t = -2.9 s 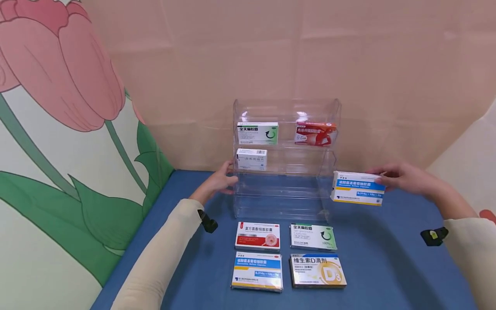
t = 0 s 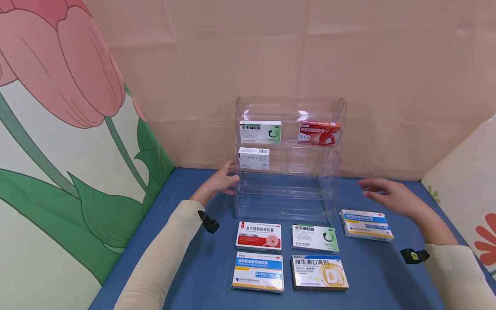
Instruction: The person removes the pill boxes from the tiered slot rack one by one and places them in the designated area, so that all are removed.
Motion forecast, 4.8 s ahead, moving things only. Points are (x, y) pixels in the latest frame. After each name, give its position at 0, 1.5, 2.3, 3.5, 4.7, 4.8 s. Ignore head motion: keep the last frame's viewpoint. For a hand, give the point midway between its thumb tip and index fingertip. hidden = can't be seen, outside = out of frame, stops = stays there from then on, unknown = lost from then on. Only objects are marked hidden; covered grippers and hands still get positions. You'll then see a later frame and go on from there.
small white pill box: (254, 158) (254, 158) (254, 158) (254, 158) (266, 153) (269, 156)
right hand: (357, 189) (300, 162) (273, 155) (259, 155) (274, 149) (276, 151)

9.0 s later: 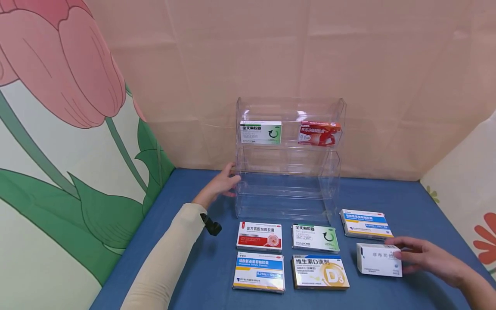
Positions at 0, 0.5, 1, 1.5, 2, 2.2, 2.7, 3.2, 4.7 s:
right hand: (387, 249) (386, 249) (388, 241) (387, 210) (380, 178) (376, 168) (359, 146) (342, 133) (327, 129)

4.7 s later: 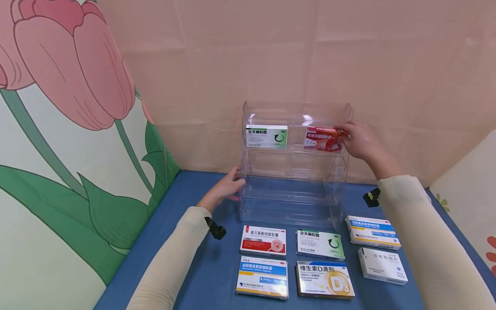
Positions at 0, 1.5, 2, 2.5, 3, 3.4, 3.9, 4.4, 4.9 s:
red pill box: (325, 139) (339, 126) (357, 146) (373, 171) (394, 195) (410, 210) (424, 230) (432, 240) (430, 242)
right hand: (333, 133) (346, 118) (365, 138) (384, 165) (407, 189) (424, 204) (435, 220) (441, 232) (436, 232)

